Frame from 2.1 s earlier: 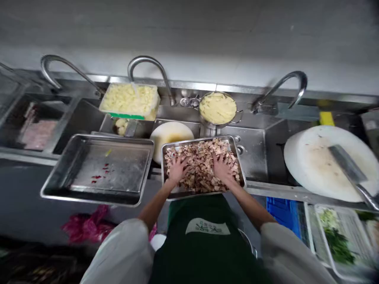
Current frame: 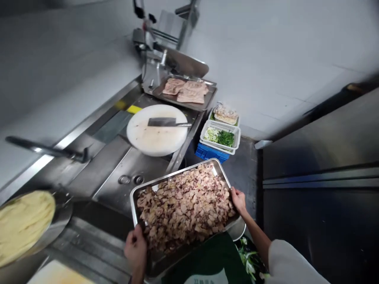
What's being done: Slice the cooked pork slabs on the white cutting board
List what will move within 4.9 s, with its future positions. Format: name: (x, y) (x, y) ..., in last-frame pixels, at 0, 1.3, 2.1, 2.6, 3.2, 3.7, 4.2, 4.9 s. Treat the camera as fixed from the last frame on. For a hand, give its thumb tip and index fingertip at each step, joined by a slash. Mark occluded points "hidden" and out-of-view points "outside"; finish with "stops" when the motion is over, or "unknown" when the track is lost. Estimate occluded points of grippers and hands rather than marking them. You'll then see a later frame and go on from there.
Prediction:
metal tray of chopped meat: (185, 211) (224, 134) (222, 133) (220, 139) (204, 122) stops
left hand: (140, 227)/(142, 234) (204, 124)/(203, 127) (202, 124)/(200, 127) (203, 122)/(202, 123) (228, 126)/(229, 126) (198, 167)/(195, 168) (160, 243)/(159, 244) (101, 156)/(98, 155)
right hand: (238, 185)/(235, 194) (245, 139)/(244, 144) (245, 136)/(242, 141) (248, 136)/(246, 138) (253, 131)/(253, 134) (213, 115)/(207, 117) (142, 177)/(135, 182) unknown

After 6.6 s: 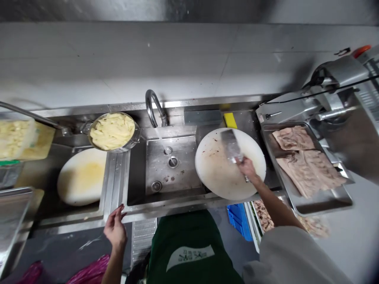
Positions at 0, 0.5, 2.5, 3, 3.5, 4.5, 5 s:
steel cleaver: (232, 148) (208, 156) (166, 145) (167, 143) (169, 145) (165, 149) (166, 157)
left hand: (119, 210)/(120, 209) (128, 209)/(128, 207) (161, 147)/(161, 152) (166, 143)/(163, 144) (174, 149)/(172, 151) (170, 158)/(165, 159) (164, 173)/(166, 163)
right hand: (236, 159)/(238, 161) (222, 166)/(225, 165) (178, 164)/(181, 160) (174, 166)/(178, 165) (176, 168)/(179, 166) (178, 163)/(178, 160) (228, 120)/(232, 120)

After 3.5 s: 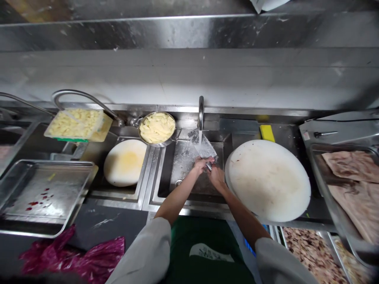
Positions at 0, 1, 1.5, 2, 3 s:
steel cleaver: (203, 148) (200, 150) (200, 157) (199, 148) (196, 152)
yellow and green sponge: (267, 133) (267, 133) (267, 133) (243, 138) (195, 149)
left hand: (211, 152)/(208, 154) (205, 160)/(200, 160) (197, 173)/(199, 164) (194, 166)/(196, 157) (197, 159)/(195, 165)
right hand: (209, 171)/(212, 169) (213, 167)/(213, 164) (270, 133)/(275, 133) unknown

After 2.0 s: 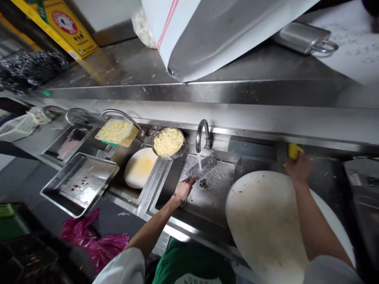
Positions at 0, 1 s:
steel cleaver: (200, 168) (194, 173)
yellow and green sponge: (254, 165) (197, 168)
left hand: (191, 186)/(196, 176) (193, 181)/(190, 186)

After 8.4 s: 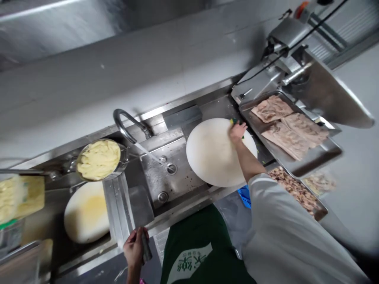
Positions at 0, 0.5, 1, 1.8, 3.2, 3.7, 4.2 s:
steel cleaver: (140, 211) (139, 212) (139, 213) (118, 241) (156, 161) (152, 171) (233, 183)
yellow and green sponge: (235, 123) (181, 146) (169, 169) (153, 153) (189, 114) stops
right hand: (232, 121)/(234, 120) (189, 148)/(185, 143) (170, 168)/(169, 166) (141, 146)/(143, 152) (218, 188)/(217, 188) (183, 179)/(183, 176) (250, 223)/(250, 223)

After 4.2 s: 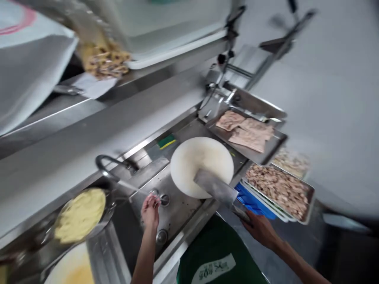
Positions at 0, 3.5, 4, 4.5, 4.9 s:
steel cleaver: (217, 189) hidden (213, 157) (199, 166) (198, 167)
metal tray of pork slabs: (246, 134) (159, 283) outside outside outside
left hand: (154, 196)/(153, 194) outside unknown

